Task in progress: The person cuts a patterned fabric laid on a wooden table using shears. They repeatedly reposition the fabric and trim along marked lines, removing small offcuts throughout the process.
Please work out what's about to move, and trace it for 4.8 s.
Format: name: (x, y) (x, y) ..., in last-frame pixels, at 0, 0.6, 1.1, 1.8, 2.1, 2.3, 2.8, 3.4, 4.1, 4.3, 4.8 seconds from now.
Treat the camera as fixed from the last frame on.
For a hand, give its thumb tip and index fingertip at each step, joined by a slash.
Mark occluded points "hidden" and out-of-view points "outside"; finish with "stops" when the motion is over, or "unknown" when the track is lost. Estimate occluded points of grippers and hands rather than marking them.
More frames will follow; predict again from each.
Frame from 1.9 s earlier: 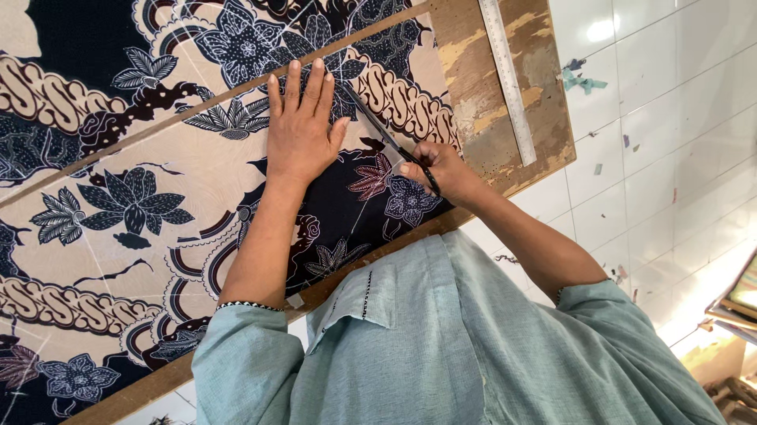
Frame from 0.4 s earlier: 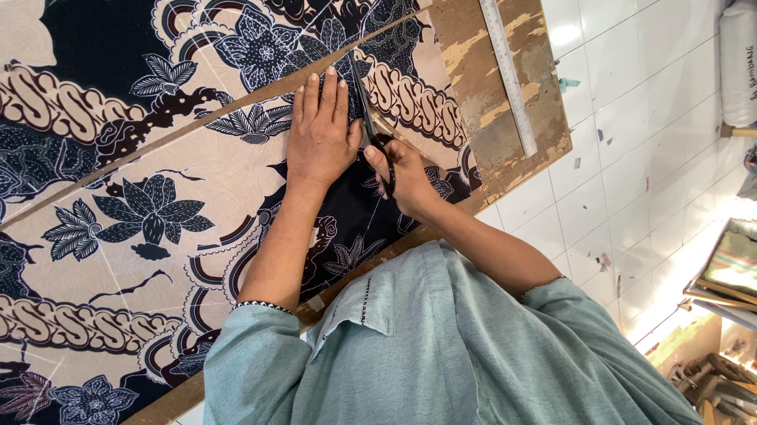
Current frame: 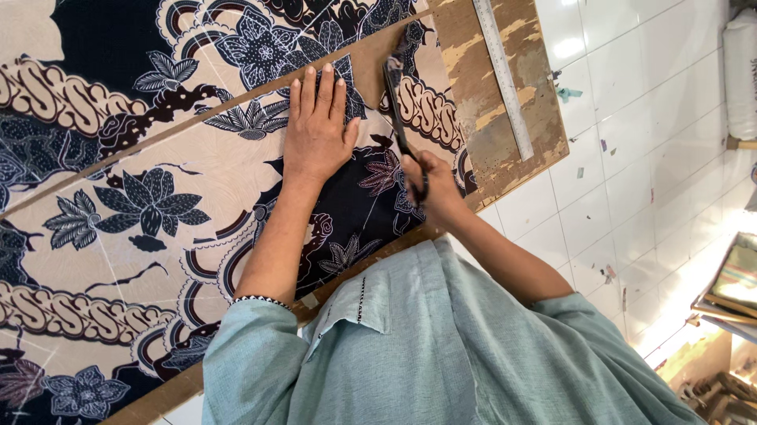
black tailor's shears: (400, 132) (470, 148) (488, 133) (465, 117) (460, 120) (453, 126) (436, 132) (421, 146) (400, 180) (399, 186) (398, 208)
large batik fabric panel: (213, 236) (213, 236) (213, 236) (341, 209) (343, 209) (346, 207) (348, 209) (353, 206) (340, 215) (337, 214) (332, 215)
small batik fabric offcut: (428, 109) (452, 117) stops
left hand: (357, 119)/(339, 81) (437, 187)/(417, 155) (450, 184)/(438, 181) (450, 189)/(441, 185) stops
right hand: (403, 158)/(408, 169) (477, 173)/(483, 170) (517, 140)/(503, 130) (494, 123)/(490, 104) (487, 124)/(486, 106) (483, 130)/(480, 109) (470, 129)/(465, 106) (454, 141)/(448, 112) (435, 173)/(425, 146) (432, 179)/(426, 150) (425, 204)/(423, 179)

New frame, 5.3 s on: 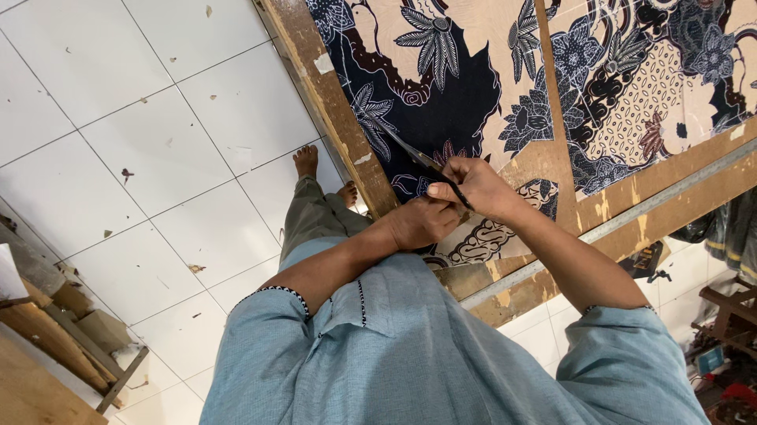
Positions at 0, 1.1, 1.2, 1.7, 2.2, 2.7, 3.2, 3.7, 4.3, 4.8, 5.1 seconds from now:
black tailor's shears: (431, 165) (390, 155) (385, 155) (374, 143) (372, 141) (360, 125) (349, 103) (341, 86) (342, 47) (342, 15) outside
large batik fabric panel: (435, 89) (421, 69) (421, 69) (413, 51) (411, 51) (406, 40) (397, 23) (399, 23) (399, 10) (397, 5) outside
left hand: (449, 223)/(451, 216) (374, 205)/(381, 198) (348, 153)/(355, 144) (347, 97)/(351, 103) (352, 103)/(354, 113) (350, 106)/(351, 115) (342, 106)/(341, 118) (334, 107)/(330, 119) stops
right hand: (430, 190)/(450, 190) (390, 176)/(403, 186) (387, 176)/(400, 188) (379, 174)/(392, 184) (372, 173)/(384, 184) (359, 159)/(370, 170) (343, 128)/(352, 149) (331, 101)/(334, 121) (333, 60)/(335, 88) (334, 31)/(332, 62) (334, 22)/(335, 57)

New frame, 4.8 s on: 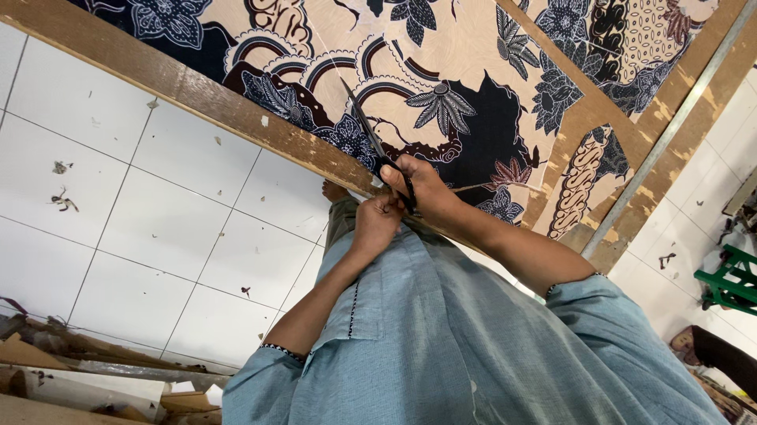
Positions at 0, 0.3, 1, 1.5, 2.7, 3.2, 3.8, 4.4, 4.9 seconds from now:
black tailor's shears: (380, 151) (374, 139) (357, 111) (348, 93) (355, 79) (352, 58) (345, 30) (323, 3) outside
large batik fabric panel: (390, 83) (384, 75) (377, 68) (376, 61) (355, 26) stops
left hand: (398, 205)/(404, 211) (401, 203)/(404, 209) (403, 202)/(404, 209) (403, 202)/(404, 210) (314, 89)/(294, 45) (316, 88)/(302, 38) (317, 88)/(305, 36) (320, 90)/(307, 40) (316, 87)/(307, 42)
right hand: (385, 169)/(392, 185) (381, 164)/(391, 179) (363, 125)/(372, 144) (353, 104)/(363, 123) (363, 94)/(378, 108) (358, 77)/(381, 92) (355, 53)/(376, 63) (336, 27)/(364, 29) (322, 10)/(344, 11)

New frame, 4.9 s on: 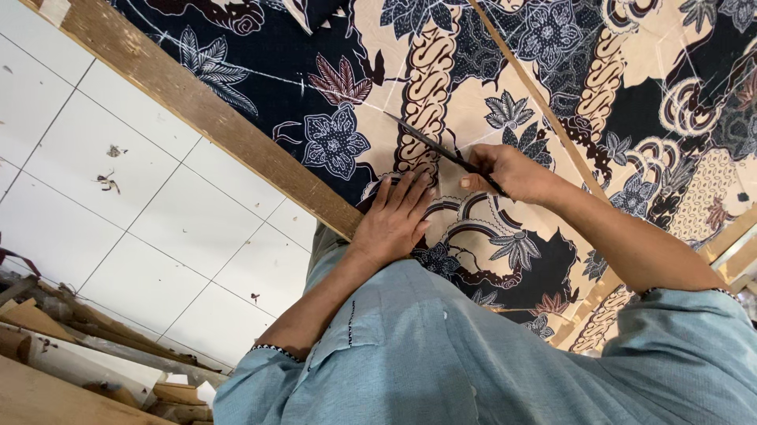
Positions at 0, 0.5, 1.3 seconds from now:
black tailor's shears: (450, 155) (439, 136) (409, 118)
right hand: (460, 184)/(473, 180) (453, 167)/(472, 156) (425, 149)/(446, 137)

